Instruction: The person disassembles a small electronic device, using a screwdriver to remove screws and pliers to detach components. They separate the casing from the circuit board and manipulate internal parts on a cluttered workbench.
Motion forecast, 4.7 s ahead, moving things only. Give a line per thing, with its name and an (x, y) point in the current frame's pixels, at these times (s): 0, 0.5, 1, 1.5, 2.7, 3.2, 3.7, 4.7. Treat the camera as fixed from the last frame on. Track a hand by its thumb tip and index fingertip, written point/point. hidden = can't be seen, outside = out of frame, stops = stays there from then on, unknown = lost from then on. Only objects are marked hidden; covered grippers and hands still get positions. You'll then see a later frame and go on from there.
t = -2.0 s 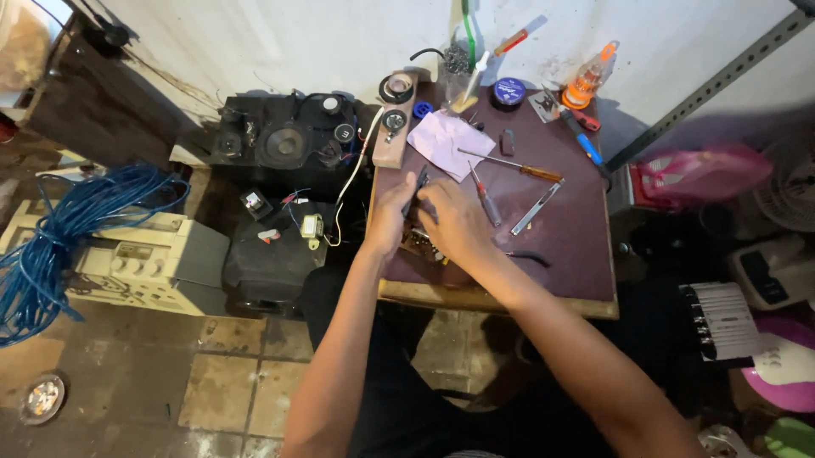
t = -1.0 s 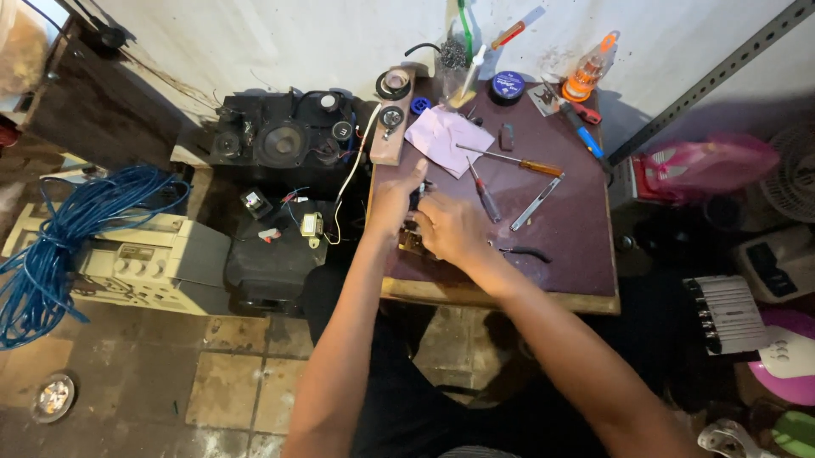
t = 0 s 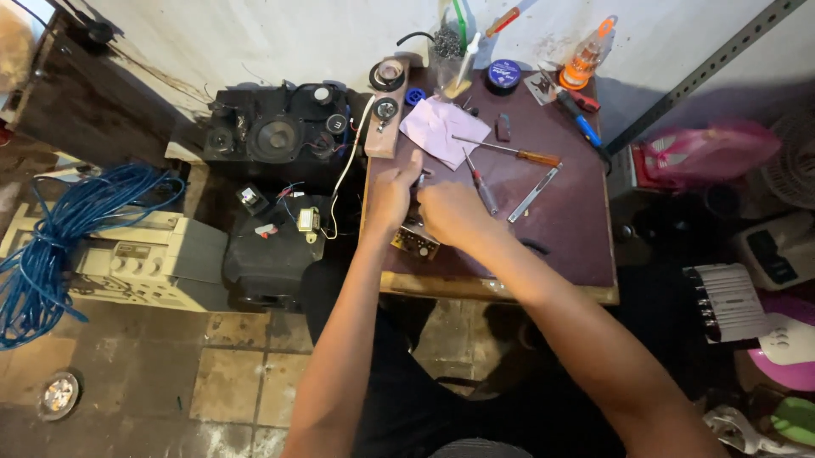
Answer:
circuit board with silver heatsink: (419, 235) (428, 239) (443, 248) (439, 240) stops
left hand: (430, 152)/(429, 176) (425, 156)/(435, 174) (424, 157)/(436, 178) (437, 159)/(441, 190) (400, 149)/(418, 190) (406, 143)/(428, 191) (399, 149)/(431, 183) (384, 161)/(425, 173)
right hand: (422, 212)/(433, 215) (407, 224)/(424, 217) (411, 223)/(429, 220) (431, 204)/(431, 209) (428, 218)/(426, 195) (420, 214)/(425, 202) (419, 212)/(422, 204) (529, 260)/(541, 241)

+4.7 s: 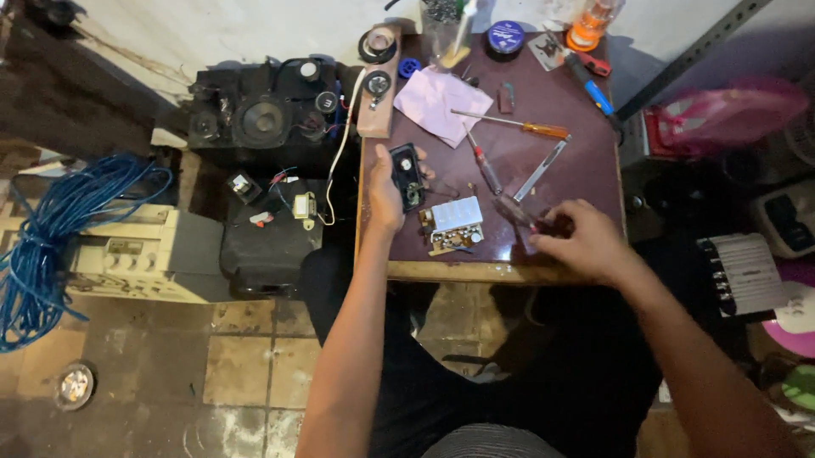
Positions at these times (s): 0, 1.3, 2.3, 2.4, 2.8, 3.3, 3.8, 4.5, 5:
black-handled pliers: (528, 223) hidden (443, 197) (442, 195) (428, 195) (420, 197) (428, 192) (440, 186) (423, 181)
left hand: (378, 144)/(424, 155) (397, 145)/(424, 143) (379, 145)/(423, 159) (379, 145)/(424, 158) (379, 145)/(422, 157) (383, 145)/(422, 157) (383, 149)/(421, 156) (382, 144)/(427, 159) (377, 143)/(418, 161)
right hand: (537, 243)/(549, 222) (440, 191)/(447, 187) (443, 200)/(448, 192) (451, 192)/(447, 180) (438, 196)/(443, 187) (443, 202)/(444, 187) (440, 188)/(445, 189) (446, 192)/(460, 189) (435, 192)/(451, 185)

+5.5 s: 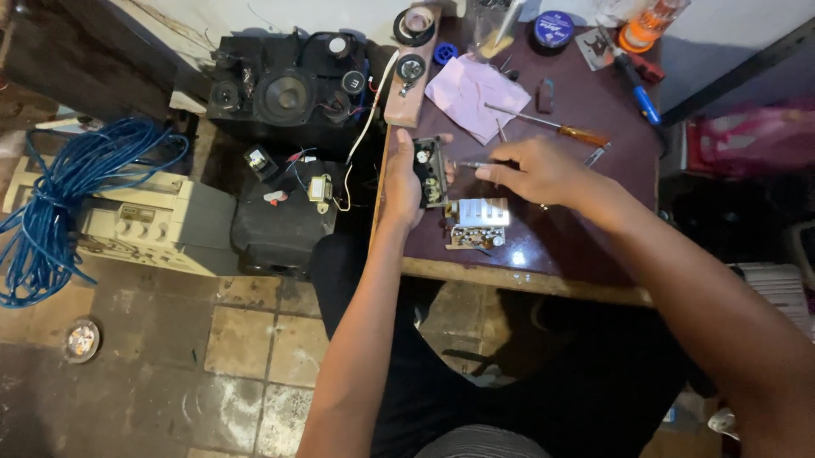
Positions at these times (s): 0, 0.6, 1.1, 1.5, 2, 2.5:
small black plastic casing panel: (429, 172) (426, 169) (427, 169) (425, 169) (405, 164) (413, 165)
circuit board with silver heatsink: (478, 221) (478, 221) (478, 221) (478, 221) (499, 224) (589, 272)
black-handled pliers: (488, 165) (584, 165) (622, 218) (654, 258) stops
left hand: (400, 130)/(448, 142) (397, 131)/(446, 136) (395, 133)/(445, 137) (392, 134)/(445, 137) (357, 139)/(418, 131) (371, 135)/(429, 130)
right hand: (485, 173)/(492, 174) (579, 166)/(581, 156) (599, 216)/(617, 209) (507, 221)/(518, 202) (494, 219)/(510, 188) (546, 247)/(583, 218)

